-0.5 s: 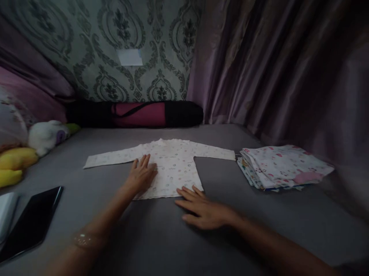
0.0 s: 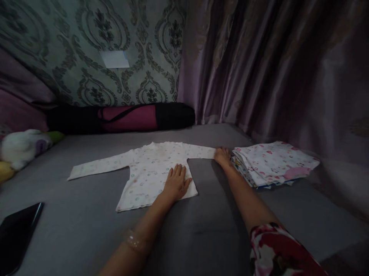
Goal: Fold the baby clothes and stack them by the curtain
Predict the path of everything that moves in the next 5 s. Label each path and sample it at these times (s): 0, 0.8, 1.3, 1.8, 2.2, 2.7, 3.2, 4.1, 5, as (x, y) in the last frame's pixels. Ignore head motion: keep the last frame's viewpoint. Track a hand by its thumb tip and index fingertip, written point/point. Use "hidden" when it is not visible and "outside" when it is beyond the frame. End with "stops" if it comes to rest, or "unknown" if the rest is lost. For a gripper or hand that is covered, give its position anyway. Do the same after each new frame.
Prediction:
white patterned long-sleeve baby shirt: (160, 171) (157, 171) (158, 168) (163, 167) (167, 167) (166, 167) (165, 168) (164, 171) (164, 173)
left hand: (190, 179)/(185, 168) (196, 184)/(191, 171) (188, 166)/(188, 170) (183, 151)/(184, 146) (188, 155)/(184, 145) (190, 158)/(186, 145) (166, 144)/(165, 145) (151, 148)/(144, 142) (146, 150)/(148, 148)
right hand: (217, 153)/(215, 151) (210, 139)/(211, 138) (214, 134)/(218, 128) unknown

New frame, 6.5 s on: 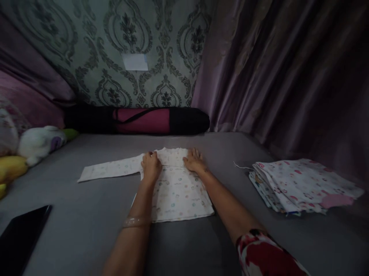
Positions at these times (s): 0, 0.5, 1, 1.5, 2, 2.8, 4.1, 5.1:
left hand: (157, 161)/(158, 154) (165, 165)/(166, 161) (151, 164)/(151, 159) (151, 170)/(152, 166) (148, 167)/(149, 165) (108, 173)/(103, 172) (91, 154)/(89, 152) (164, 141)/(166, 140)
right hand: (184, 158)/(188, 150) (169, 162)/(168, 154) (153, 167)/(153, 157) (169, 156)/(169, 148) (173, 156)/(174, 150) (166, 158)/(169, 150) (142, 165)/(145, 158) (191, 149)/(178, 151)

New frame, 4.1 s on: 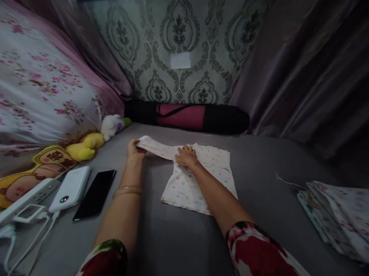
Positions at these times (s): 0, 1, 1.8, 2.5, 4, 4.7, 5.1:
left hand: (141, 139)/(140, 138) (200, 137)/(201, 136) (182, 155)/(183, 150) (196, 154)/(198, 150) (194, 153)/(188, 147) (194, 152)/(193, 147) (178, 145)/(178, 144)
right hand: (176, 155)/(178, 150) (224, 149)/(210, 149) (221, 157)/(220, 153) (201, 160)/(198, 151) (217, 156)/(222, 151) (202, 158)/(203, 150) (199, 159)/(201, 153)

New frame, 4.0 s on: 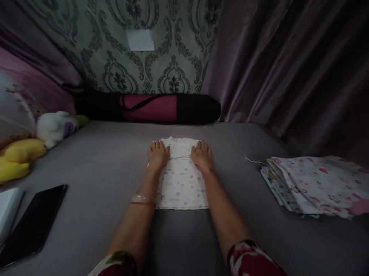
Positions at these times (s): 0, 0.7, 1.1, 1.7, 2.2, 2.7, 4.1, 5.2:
white patterned long-sleeve baby shirt: (182, 172) (178, 172) (171, 172) (172, 171) (173, 171) (174, 172) (177, 175) (180, 177)
left hand: (169, 147)/(162, 141) (169, 146)/(167, 140) (149, 140)/(150, 139) (151, 144)/(151, 143) (153, 146)/(153, 143) (157, 146)/(157, 143) (149, 172)/(143, 171) (147, 207)/(147, 192)
right hand: (193, 146)/(198, 140) (177, 150)/(178, 142) (175, 152)/(177, 146) (163, 145)/(168, 138) (160, 144)/(166, 138) (171, 144)/(176, 138) (205, 208)/(198, 190) (217, 203)/(210, 194)

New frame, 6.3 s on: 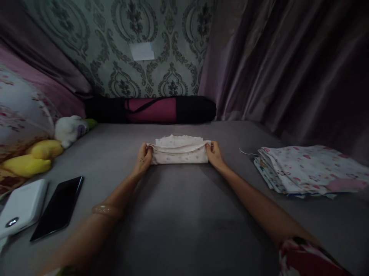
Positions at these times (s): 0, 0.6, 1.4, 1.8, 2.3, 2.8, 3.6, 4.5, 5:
left hand: (153, 145)/(153, 148) (156, 137)/(156, 140) (156, 138)/(154, 141) (157, 141)/(156, 144) (169, 141)/(165, 137) (175, 147)/(174, 141) (177, 147)/(176, 141) (173, 145)/(170, 140) (167, 145)/(162, 140)
right hand: (206, 144)/(206, 144) (201, 137)/(203, 138) (204, 137)/(205, 141) (202, 138)/(203, 142) (192, 138)/(192, 136) (177, 147)/(176, 140) (179, 146)/(179, 139) (181, 146)/(182, 139) (190, 144)/(195, 138)

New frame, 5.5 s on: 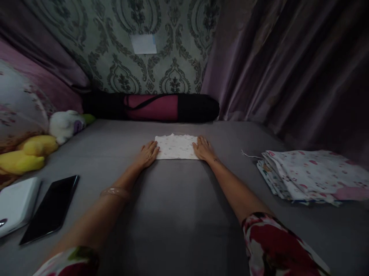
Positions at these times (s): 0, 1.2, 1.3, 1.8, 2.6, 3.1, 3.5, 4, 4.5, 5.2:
left hand: (157, 148)/(156, 143) (157, 148)/(157, 144) (157, 148)/(157, 144) (157, 148)/(157, 144) (150, 143)/(154, 141) (152, 143)/(156, 141) (159, 151)/(161, 145) (161, 152)/(161, 146) (161, 153)/(161, 146) (163, 141)/(163, 139)
right hand: (193, 144)/(198, 138) (174, 145)/(177, 138) (174, 145)/(177, 138) (165, 145)/(168, 138) (156, 144)/(160, 138) (155, 143)/(157, 137) (168, 144)/(172, 138) (178, 143)/(184, 137) (191, 143)/(196, 138) (203, 140)/(200, 137)

